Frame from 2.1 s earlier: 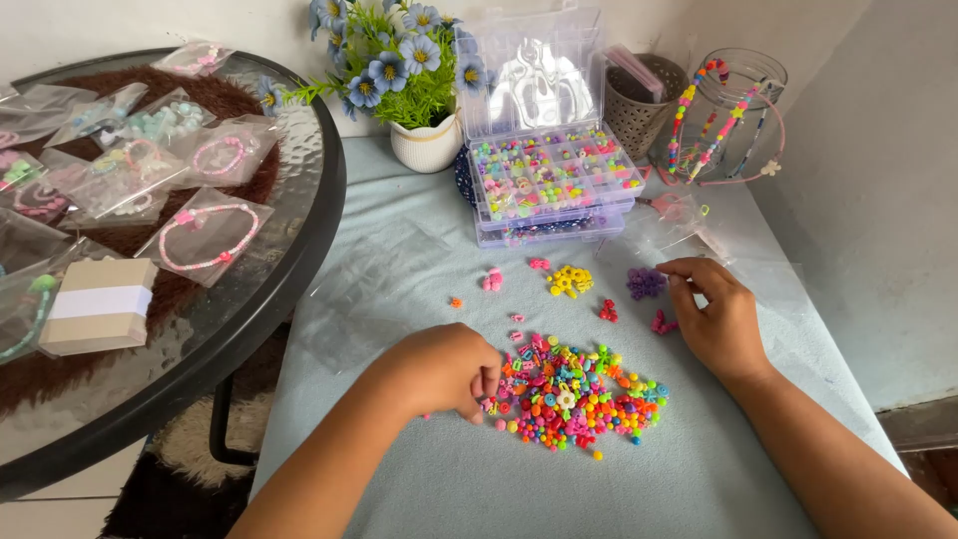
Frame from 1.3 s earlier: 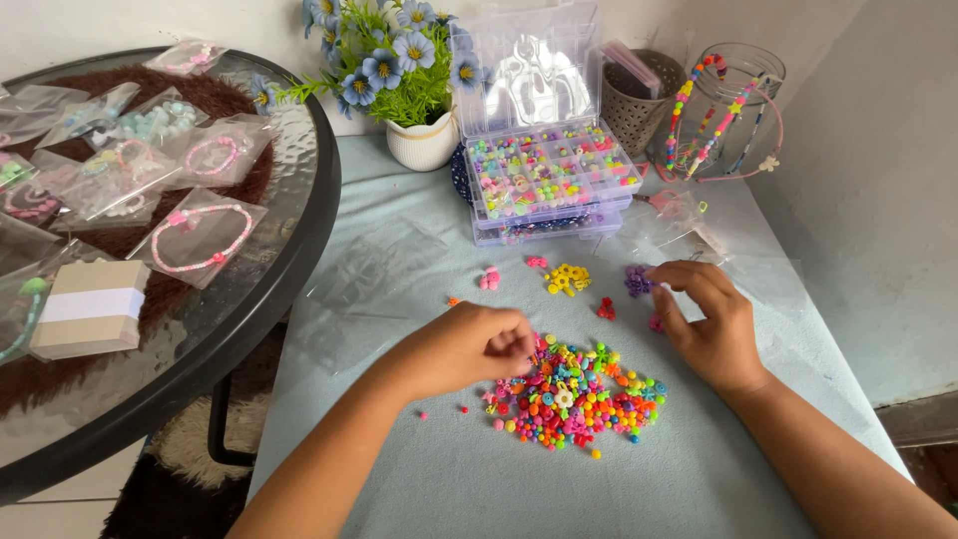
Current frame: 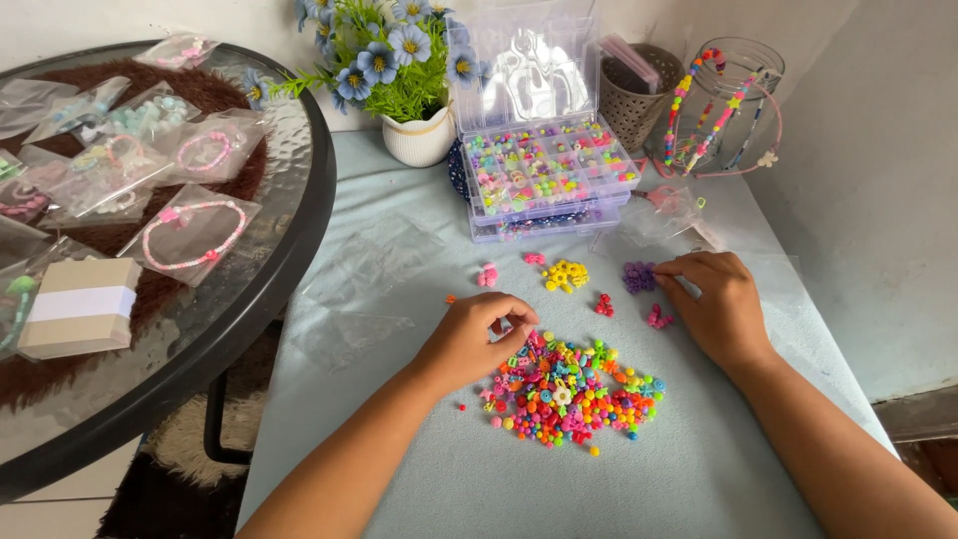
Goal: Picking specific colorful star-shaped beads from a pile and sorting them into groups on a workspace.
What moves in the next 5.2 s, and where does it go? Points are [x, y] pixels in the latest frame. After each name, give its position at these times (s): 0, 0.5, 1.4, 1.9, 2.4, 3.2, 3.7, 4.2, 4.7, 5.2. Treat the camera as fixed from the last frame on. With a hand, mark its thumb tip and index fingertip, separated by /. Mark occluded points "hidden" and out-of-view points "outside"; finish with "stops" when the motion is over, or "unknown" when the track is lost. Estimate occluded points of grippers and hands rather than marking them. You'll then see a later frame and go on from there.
pile of mixed colorful beads: [569, 391] [569, 391] [569, 391] [569, 391] [569, 391] [569, 391] [569, 391] [569, 391] [569, 391] [611, 398]
purple star bead: hidden hidden hidden hidden [573, 407] [585, 367] [655, 273] hidden hidden hidden
left hand: [524, 329]/[531, 326] [522, 331]/[532, 325] [547, 358]/[550, 354] [567, 408]/[570, 403] [575, 407]/[568, 403] [590, 375]/[585, 363] [533, 323]/[536, 306] [531, 332]/[539, 318] [591, 419]/[598, 410] [615, 468]/[637, 407]
right hand: [664, 272]/[661, 268] [677, 269]/[658, 263] [684, 277]/[654, 273] [669, 290]/[644, 288] [664, 295]/[637, 294] [591, 370]/[588, 366] [663, 278]/[665, 265] [666, 274]/[653, 264] [666, 280]/[646, 269] [662, 282]/[641, 274]

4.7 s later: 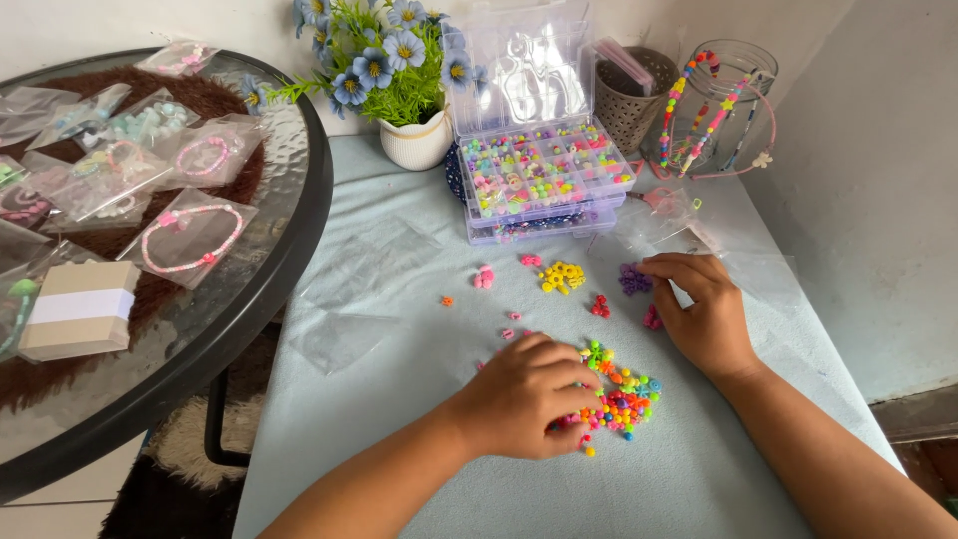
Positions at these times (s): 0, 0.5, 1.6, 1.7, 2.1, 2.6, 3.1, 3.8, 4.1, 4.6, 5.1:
pile of mixed colorful beads: [614, 395] [601, 395] [553, 391] stops
orange star bead: hidden hidden hidden hidden hidden [574, 356] [540, 306] [516, 288] [512, 288] [520, 293] [504, 282]
left hand: [584, 418]/[592, 410] [608, 467]/[631, 407] [588, 398]/[590, 406] [587, 388]/[590, 389] [568, 345]/[571, 332] [582, 367]/[580, 341] [541, 311]/[537, 304] [519, 297]/[515, 283] [510, 294]/[514, 276] [524, 305]/[514, 279] [495, 277]/[504, 281]
right hand: [660, 280]/[640, 269] [656, 282]/[635, 275] [655, 283]/[632, 277] [655, 284]/[632, 278] [592, 356]/[587, 339] [585, 366]/[585, 354] [663, 274]/[663, 260] [668, 275]/[655, 254] [659, 278]/[638, 265] stops

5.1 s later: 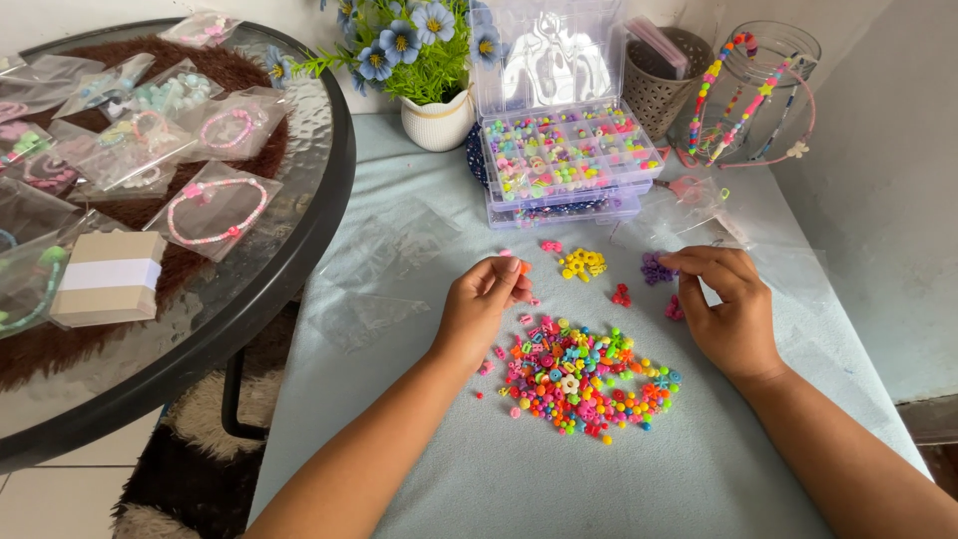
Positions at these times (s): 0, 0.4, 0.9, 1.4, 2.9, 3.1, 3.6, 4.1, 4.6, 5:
orange star bead: [524, 268] [584, 309] [609, 348] hidden [469, 285] stops
pink letter bead: [534, 301] [534, 301] [534, 301] [534, 301] [534, 301] [534, 301] [531, 306] [511, 274] stops
left hand: [516, 262]/[525, 267] [587, 312]/[581, 297] [609, 354]/[604, 329] [502, 273]/[510, 261] [452, 272]/[467, 265] [502, 296]/[515, 283] [528, 311]/[531, 306] [499, 274]/[507, 269] [493, 293]/[516, 278] [546, 337]/[552, 329]
right hand: [692, 270]/[667, 261] [633, 325]/[632, 305] [610, 352]/[610, 338] [613, 342]/[612, 331] [623, 337]/[616, 325] [621, 339]/[614, 327] [622, 337]/[614, 326] [624, 337]/[615, 327] [623, 338]/[614, 329] [611, 349]/[600, 333]

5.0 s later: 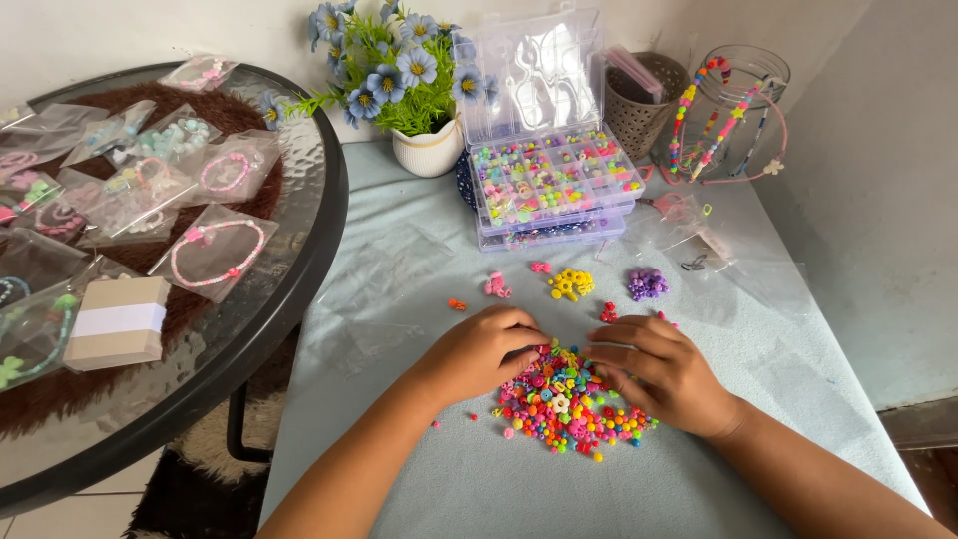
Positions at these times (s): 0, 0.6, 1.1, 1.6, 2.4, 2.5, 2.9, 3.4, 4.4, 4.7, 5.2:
pink star bead: hidden hidden hidden hidden [572, 293] [615, 316] [649, 317] [661, 321] [652, 351] [534, 283] [525, 283]
left hand: [534, 354]/[540, 346] [522, 346]/[531, 338] [528, 305]/[527, 301] [507, 274]/[521, 256] [572, 301]/[573, 293] [615, 323]/[614, 322] [639, 322]/[639, 311] [657, 329]/[653, 317] [645, 356]/[651, 356] [531, 294]/[533, 292] [507, 293]/[519, 270]
right hand: [595, 365]/[584, 350] [584, 421]/[557, 389] [600, 390]/[573, 368] [605, 379]/[581, 360] [806, 278]/[779, 260] [803, 275]/[772, 261] [795, 267]/[758, 260] [795, 267]/[760, 259] [791, 266]/[755, 260] [788, 265]/[755, 260] [782, 266]/[753, 263]

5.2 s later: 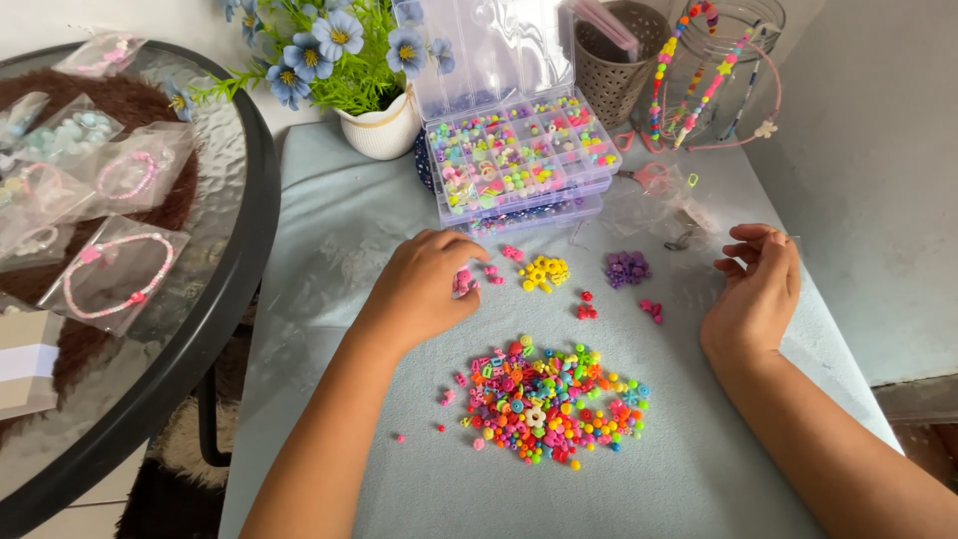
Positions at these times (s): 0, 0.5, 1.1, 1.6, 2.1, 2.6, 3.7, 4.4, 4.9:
pink star bead: [493, 274] [493, 274] [493, 274] [493, 274] [482, 277] [468, 271] [482, 271] stops
left hand: [473, 288]/[486, 261] [456, 311]/[473, 259] [454, 294]/[459, 282] [469, 295]/[476, 258] [481, 283]/[480, 287] [455, 316]/[463, 264] [487, 272]/[485, 260] [475, 284]/[476, 273] [456, 281]/[461, 287]
right hand: [774, 243]/[741, 240] [772, 244]/[744, 242] [772, 243]/[741, 240] [768, 242]/[742, 241] [761, 245]/[742, 242] [758, 243]/[740, 242] [758, 242]/[740, 241] [759, 242]/[735, 241] [717, 245]/[673, 265]

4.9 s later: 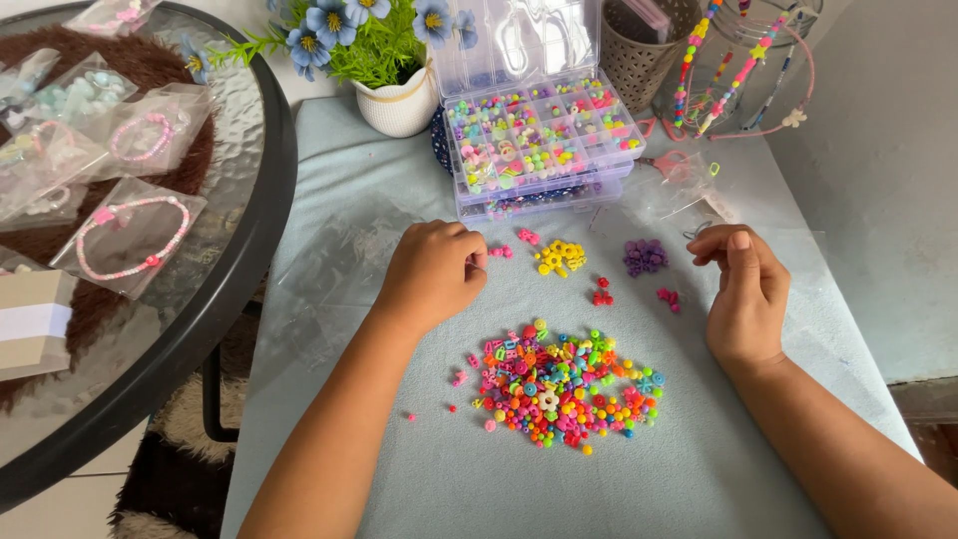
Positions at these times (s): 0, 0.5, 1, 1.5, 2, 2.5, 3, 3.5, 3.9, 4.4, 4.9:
pile of mixed colorful beads: [563, 385] [563, 385] [563, 385] [563, 385] [563, 385] [533, 402] [544, 449] [522, 438] [544, 444] stops
round green bead: hidden hidden hidden hidden hidden [509, 307] [509, 307] [439, 223] [481, 259] [544, 315] [546, 312]
left hand: [470, 264]/[475, 270] [530, 286]/[539, 269] [536, 283]/[539, 283] [562, 342]/[560, 331] [585, 513]/[612, 506] [579, 518]/[600, 514] [530, 440]/[533, 433] [434, 236]/[437, 212] [432, 223]/[438, 229] [540, 321]/[551, 310] [521, 365]/[522, 368]
right hand: [741, 235]/[693, 254] [735, 235]/[690, 254] [726, 237]/[685, 259] [608, 336]/[592, 327] [594, 370]/[577, 364] [554, 397]/[527, 337] [564, 436]/[527, 413] [565, 449]/[513, 408] [607, 355]/[551, 350] [636, 295]/[587, 317] [571, 432]/[520, 415]

